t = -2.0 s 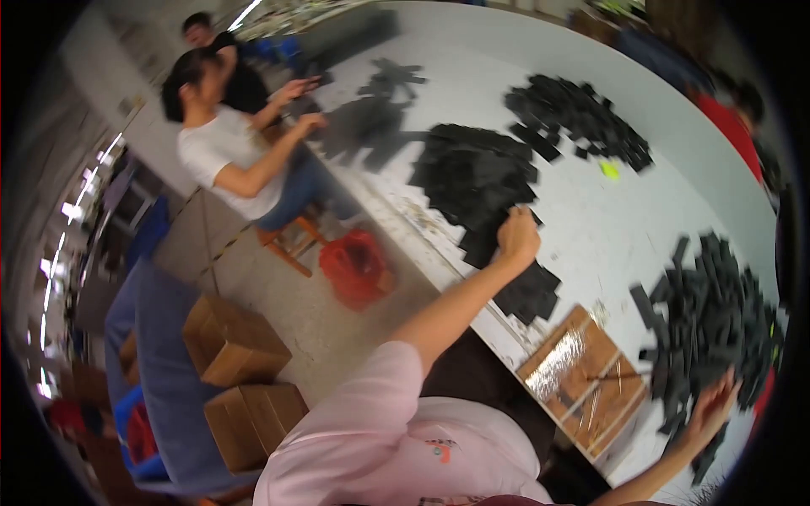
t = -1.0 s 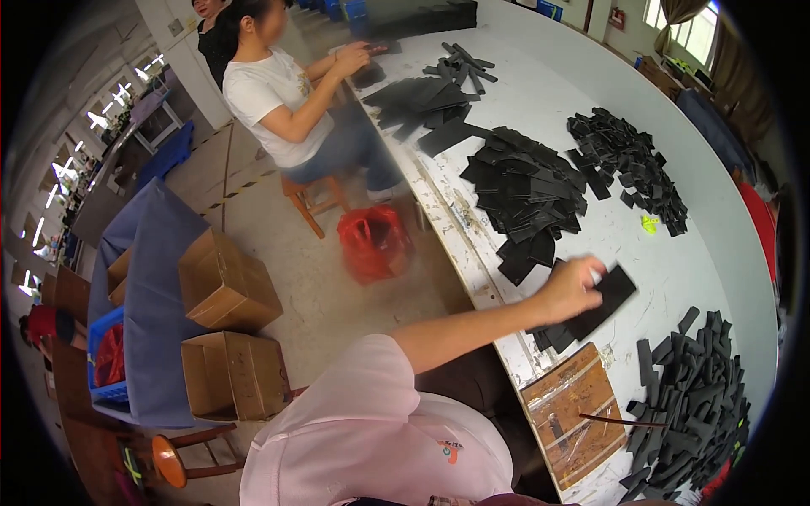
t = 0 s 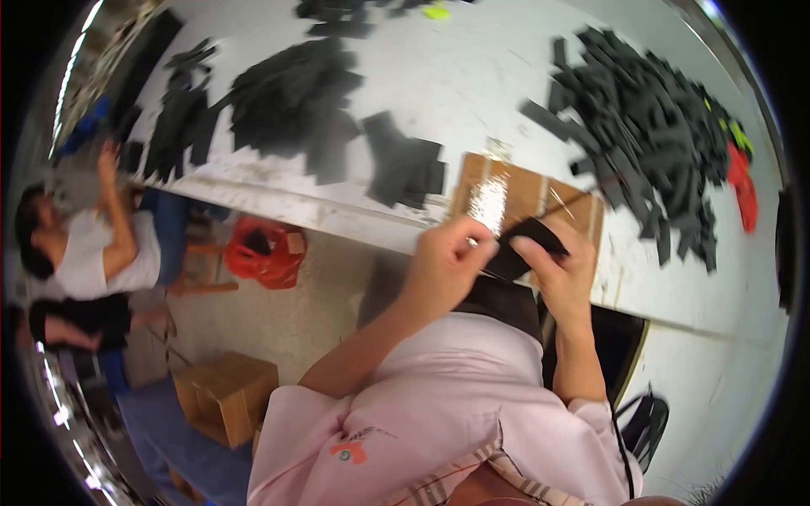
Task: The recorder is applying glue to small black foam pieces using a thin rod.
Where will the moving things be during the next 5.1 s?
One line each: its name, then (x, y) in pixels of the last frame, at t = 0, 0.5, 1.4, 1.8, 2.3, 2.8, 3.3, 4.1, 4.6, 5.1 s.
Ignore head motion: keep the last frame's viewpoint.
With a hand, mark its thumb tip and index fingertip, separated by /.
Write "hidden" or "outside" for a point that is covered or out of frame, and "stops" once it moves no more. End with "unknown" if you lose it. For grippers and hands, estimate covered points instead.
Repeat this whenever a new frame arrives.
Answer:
black fabric sleeve: (521, 249) (515, 235) (499, 229) (482, 225) (500, 272) (507, 266) (575, 244) (578, 197) (573, 189) (600, 190)
left hand: (491, 244)/(491, 241) (496, 235)/(496, 245) (491, 246)/(488, 243) (489, 248)/(492, 240) (493, 278)/(502, 257) (499, 272)/(504, 244) (575, 229)/(575, 214) (574, 183)/(581, 154) (561, 188)/(565, 170) (604, 197)/(601, 192)
right hand: (519, 243)/(525, 240) (517, 244)/(530, 242) (500, 272)/(512, 250) (507, 258)/(508, 248) (515, 264)/(511, 268) (521, 254)/(516, 268) (595, 228)/(586, 235) (573, 185)/(563, 200) (566, 209)/(569, 204) (579, 207)/(574, 214)

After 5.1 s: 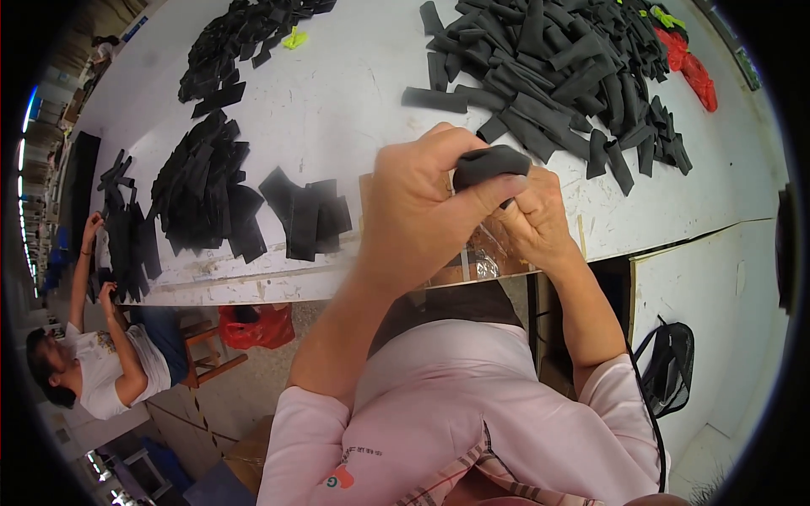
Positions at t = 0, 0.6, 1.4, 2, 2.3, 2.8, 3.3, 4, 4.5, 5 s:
black fabric sleeve: (491, 168) (483, 183) (574, 75) hidden hidden hidden hidden hidden hidden hidden
black fabric sleeve: hidden hidden hidden (244, 148) (356, 241) (384, 236) (374, 249) (367, 272) (373, 262) (416, 284)
left hand: (493, 178)/(489, 173) (473, 172)/(477, 158) (335, 163)/(338, 159) (241, 154)/(236, 158) (345, 199)/(335, 178) (345, 283)/(342, 257) (348, 274)/(347, 266) (361, 287)/(354, 276) (374, 284)/(367, 266) (417, 295)/(412, 280)
right hand: (471, 200)/(477, 204) (459, 206)/(465, 207) (537, 122)/(534, 149) (448, 248)/(449, 265) (369, 263)/(374, 252) (382, 231)/(379, 250) (389, 251)/(397, 260) (389, 266)/(383, 262) (389, 265)/(396, 278) (435, 274)/(436, 281)

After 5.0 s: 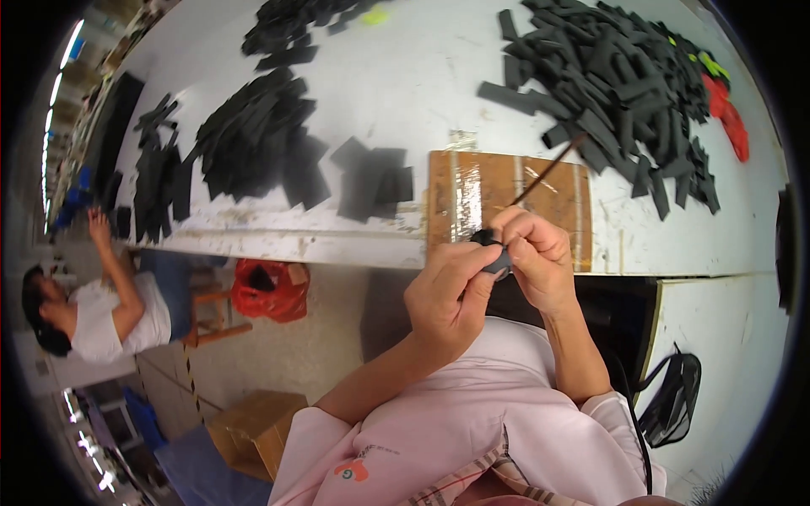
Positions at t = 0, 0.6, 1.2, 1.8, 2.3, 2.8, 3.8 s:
black fabric sleeve: (494, 253) (579, 165) (528, 155) (553, 167) (558, 159) (542, 149) (544, 154)
left hand: (492, 265)/(494, 246) (538, 118)/(593, 116) (498, 145)/(510, 134) (536, 154)/(541, 126) (553, 146)/(559, 134) (560, 162)/(561, 148) (533, 116)/(536, 108)
right hand: (513, 246)/(511, 254) (610, 135)/(602, 166) (538, 150)/(537, 174) (564, 170)/(558, 177) (546, 183)/(560, 190) (540, 183)/(545, 189) (528, 191)/(537, 204)

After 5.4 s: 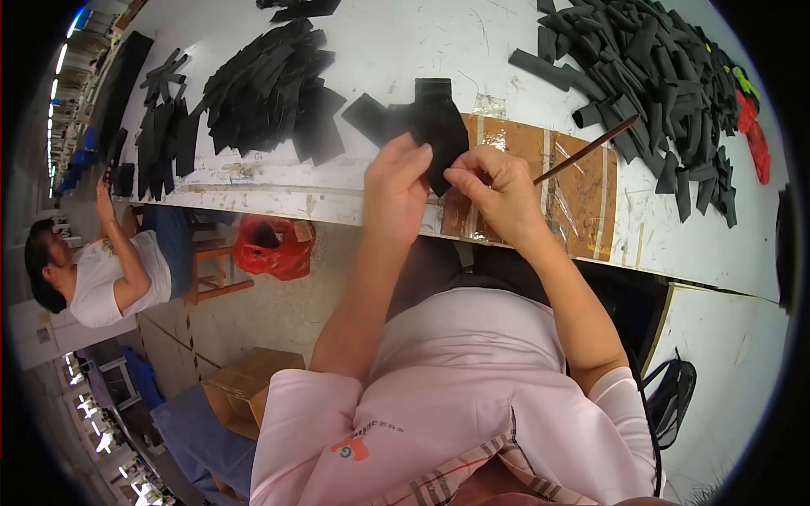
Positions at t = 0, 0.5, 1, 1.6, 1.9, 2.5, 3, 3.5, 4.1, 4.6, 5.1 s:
black fabric sleeve: (438, 142) (466, 176) (496, 191) (490, 196) (496, 205) (492, 211) (475, 183) (494, 179) (529, 237) (639, 249) (578, 139)
left hand: (425, 151)/(423, 123) (450, 190)/(460, 179) (466, 227)/(468, 217) (475, 207)/(480, 202) (464, 203)/(472, 200) (476, 215)/(478, 212) (479, 214)/(476, 207) (484, 215)/(476, 188) (524, 251)/(523, 213) (611, 183)/(616, 154) (555, 125)/(574, 107)
right hand: (453, 179)/(463, 176) (473, 190)/(470, 186) (495, 191)/(506, 192) (507, 217)/(514, 213) (506, 232)/(514, 229) (505, 235)/(510, 223) (499, 220)/(501, 207) (507, 209)/(507, 223) (548, 218)/(546, 226) (684, 202)/(661, 212) (589, 131)/(584, 161)

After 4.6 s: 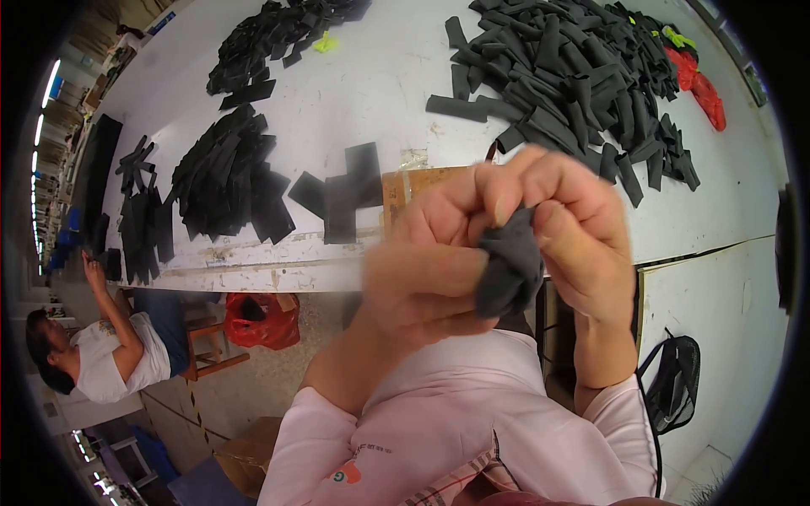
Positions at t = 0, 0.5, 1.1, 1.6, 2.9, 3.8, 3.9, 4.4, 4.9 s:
black fabric sleeve: (509, 263) (475, 170) (465, 175) (477, 176) (459, 172) hidden hidden hidden hidden
black fabric sleeve: (364, 175) (364, 175) (364, 175) (364, 175) (364, 175) (367, 168) (358, 153) (405, 229) (425, 236)
left hand: (466, 213)/(472, 183) (450, 165)/(465, 141) (449, 169)/(472, 146) (474, 191)/(469, 159) (432, 148)/(445, 136) (355, 173)/(347, 171) (349, 162)/(343, 163) (405, 246)/(413, 251) (415, 247)/(407, 249)
right hand: (538, 205)/(527, 221) (483, 160)/(488, 188) (477, 158)/(486, 182) (473, 173)/(476, 192) (476, 201)/(481, 196) (491, 202)/(482, 224) (461, 228)/(460, 246) (411, 229)/(412, 232) (432, 244)/(441, 240)

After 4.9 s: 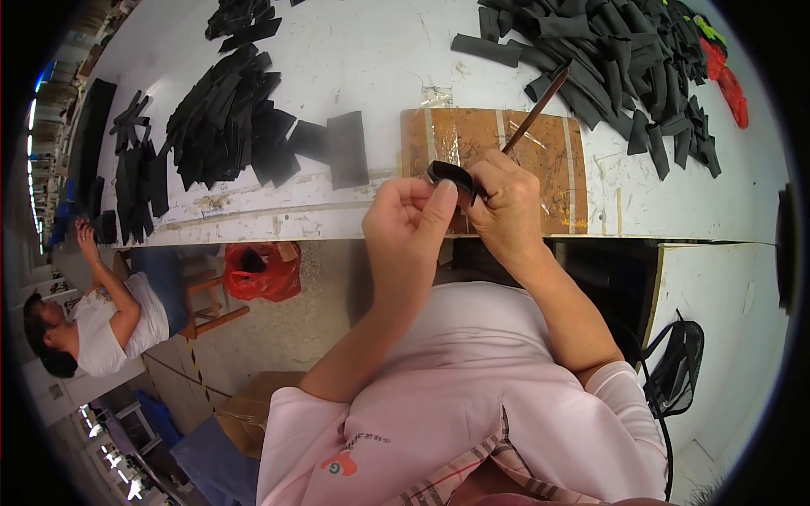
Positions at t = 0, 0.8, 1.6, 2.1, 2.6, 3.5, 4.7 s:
black fabric sleeve: (453, 180) (439, 154) (463, 203) (488, 182) (570, 60) (549, 106) (544, 116)
left hand: (446, 190)/(435, 193) (430, 197)/(430, 194) (458, 217)/(456, 171) (474, 186)/(479, 167) (495, 41)/(547, 13) (514, 107)/(521, 74) (562, 129)/(569, 111)
right hand: (459, 189)/(471, 186) (456, 210)/(458, 198) (474, 177)/(473, 193) (501, 184)/(508, 185) (582, 59)/(584, 93) (535, 95)/(532, 120) (520, 145)/(519, 150)

